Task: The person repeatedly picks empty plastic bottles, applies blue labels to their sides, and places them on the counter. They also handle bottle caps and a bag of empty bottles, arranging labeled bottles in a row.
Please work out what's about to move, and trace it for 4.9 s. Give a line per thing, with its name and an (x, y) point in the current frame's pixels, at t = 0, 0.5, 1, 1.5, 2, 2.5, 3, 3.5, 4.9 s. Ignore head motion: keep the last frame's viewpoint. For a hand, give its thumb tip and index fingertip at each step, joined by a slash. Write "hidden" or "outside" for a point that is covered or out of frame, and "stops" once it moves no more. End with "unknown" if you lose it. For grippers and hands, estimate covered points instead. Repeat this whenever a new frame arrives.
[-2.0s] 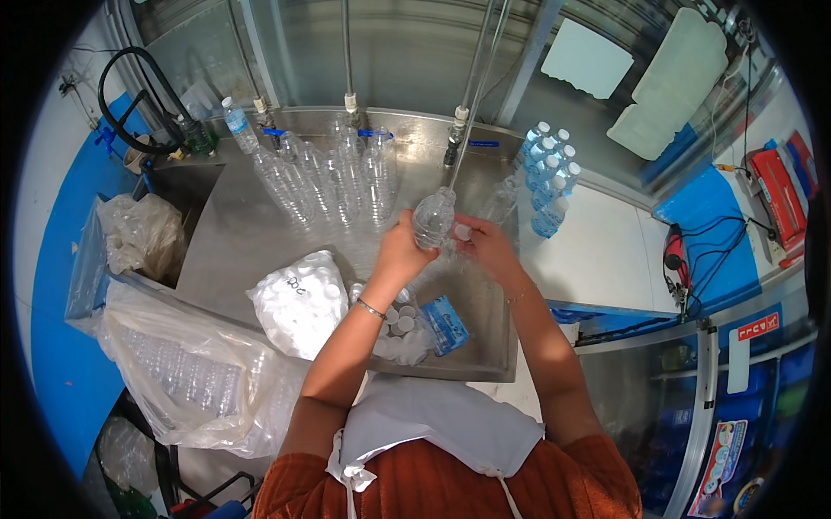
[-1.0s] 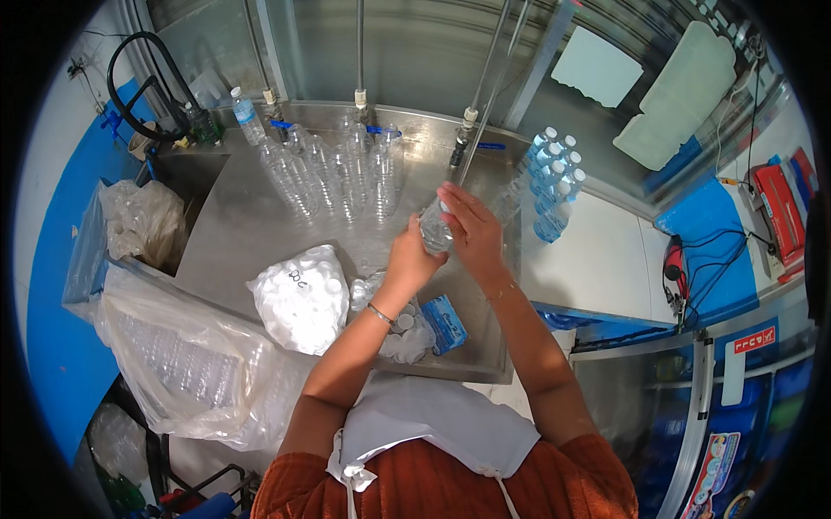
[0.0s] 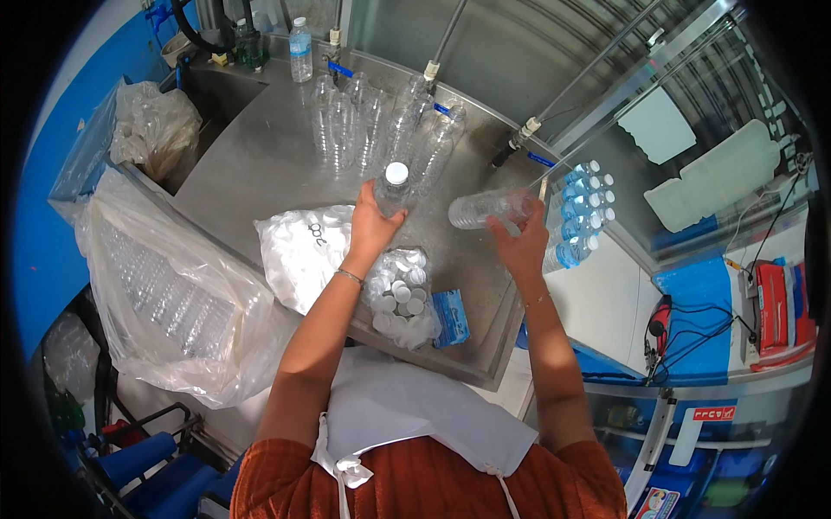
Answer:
clear plastic bottle: (391, 193) (389, 194) (387, 193) (416, 212) (469, 317) (470, 325) (508, 264) (490, 266) (501, 260)
white bottle cap: (396, 173) (394, 173) (394, 173) (432, 180) (524, 259) (537, 295) (536, 251) (508, 253) (530, 252)
clear plastic bottle: (490, 210) (461, 247) (494, 274) (476, 226) stops
blue bottle label: hidden hidden hidden hidden hidden hidden (448, 328) (444, 328) (505, 257)
left hand: (403, 213)/(373, 181) (402, 213)/(374, 181) (402, 214)/(376, 182) (427, 238)/(410, 204) (464, 339)/(491, 316) (479, 349)/(479, 315) (512, 288)/(499, 243) (485, 283)/(473, 247) (498, 273)/(500, 229)
right hand: (484, 223)/(510, 193) (485, 219)/(487, 204) (504, 238)/(481, 239) (468, 226)/(504, 200) (533, 262)/(506, 244) (532, 280)/(527, 287) (476, 309)/(477, 303) (453, 317)/(454, 310) (520, 262)/(524, 244)

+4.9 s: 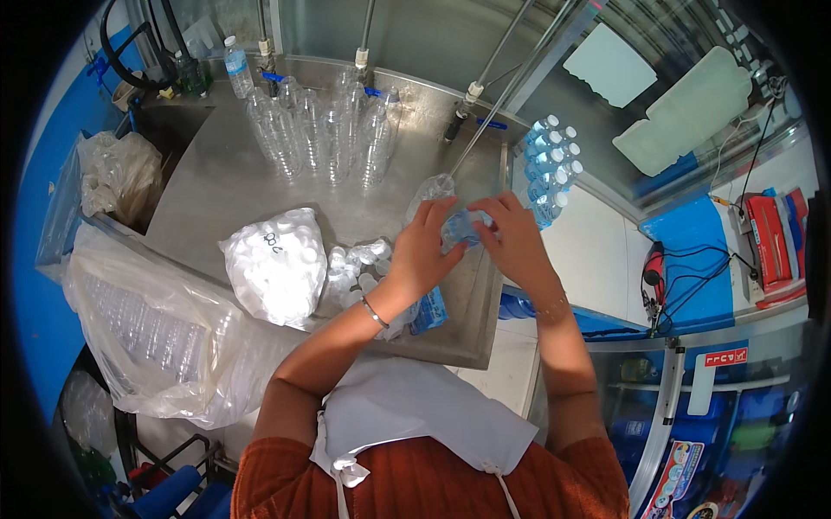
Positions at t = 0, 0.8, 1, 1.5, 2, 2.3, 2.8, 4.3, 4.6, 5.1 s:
clear plastic bottle: (457, 234) (547, 249) (565, 221) (559, 202) stops
white bottle cap: (482, 221) (584, 225) (587, 203) (580, 187) stops
clear plastic bottle: hidden hidden hidden hidden hidden hidden hidden (484, 223) (453, 164) (425, 152)
clear plastic bottle: hidden hidden hidden hidden hidden hidden (135, 324) (370, 157) (386, 154) (386, 154)
blue bottle label: (461, 230) (556, 243) (567, 220) (563, 199) stops
left hand: (459, 248)/(452, 202) (479, 280)/(479, 239) (458, 283)/(462, 261) (354, 277)/(356, 255) (178, 335)/(177, 328) (215, 346)/(203, 330) (183, 349)/(161, 334) (346, 167)/(352, 172) (366, 153)/(365, 160) (370, 244)/(380, 238)
right hand: (480, 232)/(480, 213) (572, 224)/(576, 220) (576, 201)/(583, 201) (580, 177)/(588, 169) (360, 288)/(351, 289) (379, 280)/(377, 279) (382, 296)/(384, 288) (472, 241)/(486, 230) (444, 198)/(460, 189) (458, 219)/(463, 213)

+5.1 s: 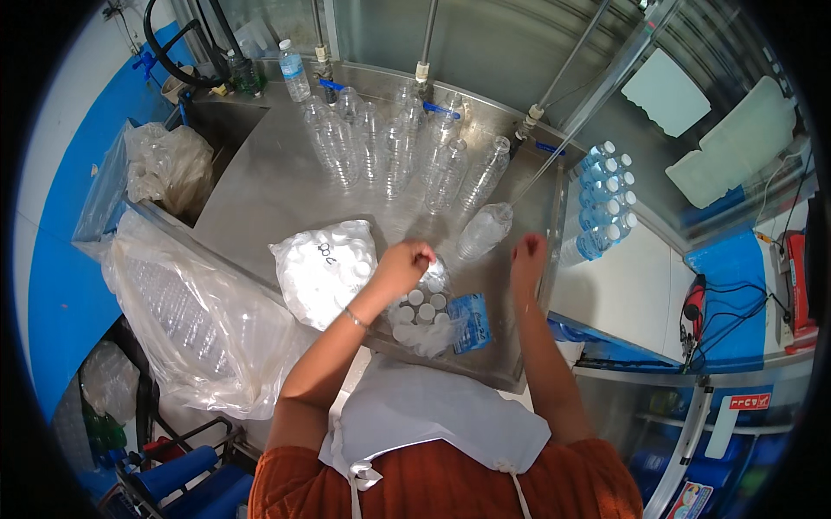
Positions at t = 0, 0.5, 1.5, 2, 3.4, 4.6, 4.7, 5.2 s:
white bottle cap: hidden hidden (475, 308) (477, 314) (522, 301) (500, 276) (496, 263) (480, 252)
small open plastic bag of caps: (422, 311) (416, 310) (427, 312) (426, 310) (452, 324) stops
left hand: (423, 261)/(433, 256) (432, 270)/(431, 265) (416, 300)/(415, 285) (432, 314)/(432, 296) (471, 267)/(460, 228) (492, 248)/(475, 207) (491, 248)/(474, 208) (480, 252)/(467, 216)
right hand: (511, 241)/(516, 236) (429, 315)/(426, 304) (477, 305)/(474, 298) (478, 312)/(476, 305) (518, 302)/(513, 291) (495, 276)/(489, 269) (496, 259)/(490, 253) (476, 231)/(473, 223)

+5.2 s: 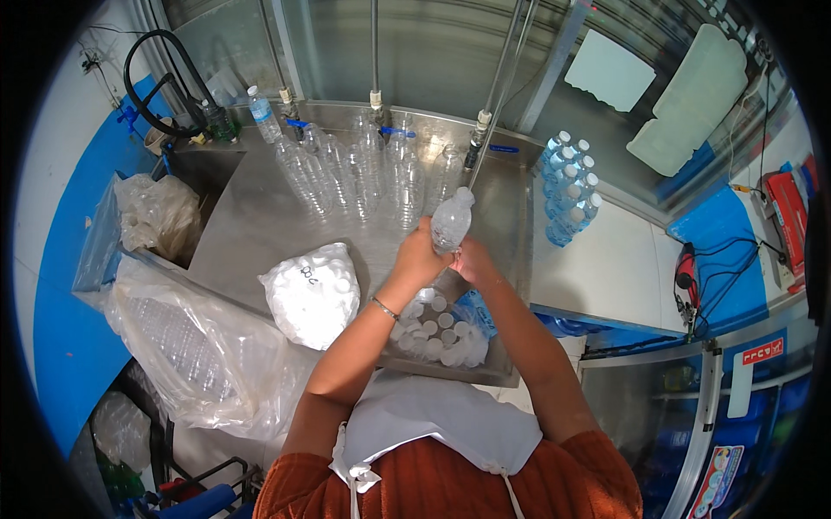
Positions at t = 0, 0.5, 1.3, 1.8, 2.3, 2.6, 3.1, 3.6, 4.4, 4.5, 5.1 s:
clear plastic bottle: (451, 221) (413, 214) (453, 219) (432, 242) (392, 243) (381, 243) (381, 243) (381, 243) (390, 241) (398, 244) (440, 317)
clear plastic bottle: (444, 175) (444, 175) (444, 175) (444, 175) (444, 175) (450, 219) (452, 228) (451, 233) (455, 239) (451, 236) (449, 230)
white bottle cap: (456, 258) (443, 239) (497, 188) (441, 217) (396, 222) (388, 223) (388, 223) (388, 223) (391, 217) (402, 213) (475, 251)
left hand: (451, 256)/(433, 225) (425, 247)/(399, 217) (456, 254)/(435, 218) (442, 270)/(417, 232) (407, 259)/(374, 229) (396, 250)/(364, 210) (402, 239)/(394, 214) (403, 246)/(386, 209) (410, 261)/(386, 242) (414, 269)/(391, 248) (427, 341)/(479, 323)
right hand: (449, 240)/(445, 233) (442, 236)/(432, 228) (492, 196)/(497, 177) (436, 228)/(436, 202) (437, 188)/(463, 162) (448, 210)/(457, 178) (457, 231)/(464, 197) (460, 228)/(464, 200) (454, 238)/(472, 208) (447, 235)/(470, 202) (494, 249)/(465, 240)

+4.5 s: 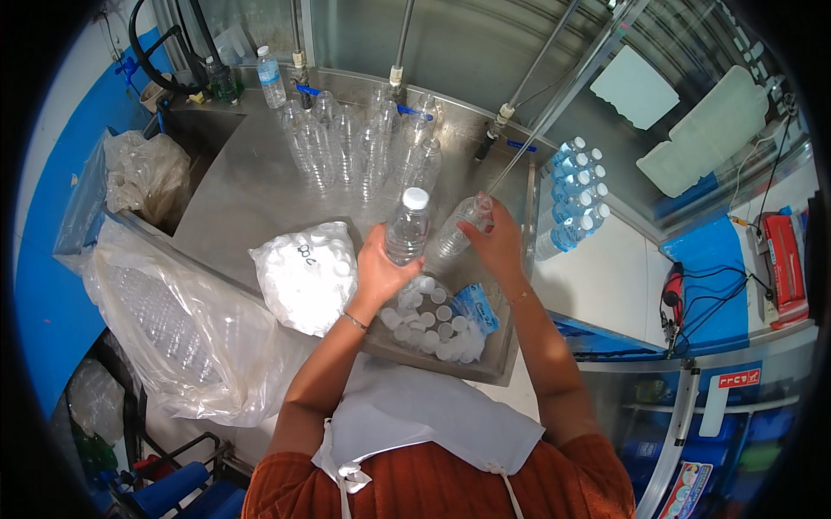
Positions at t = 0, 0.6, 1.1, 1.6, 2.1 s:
clear plastic bottle: (406, 231) (455, 316) (458, 340) (449, 315) (457, 311)
white bottle cap: (415, 199) (498, 251) (530, 289) (506, 272) (499, 276)
left hand: (419, 258)/(397, 233) (435, 338)/(486, 323) (431, 345)/(483, 352) (450, 341)/(450, 293) (449, 340)/(439, 294)
right hand: (457, 227)/(483, 196) (514, 250)/(485, 237) (543, 294)/(520, 278) (503, 256)/(497, 269) (496, 259)/(495, 271)

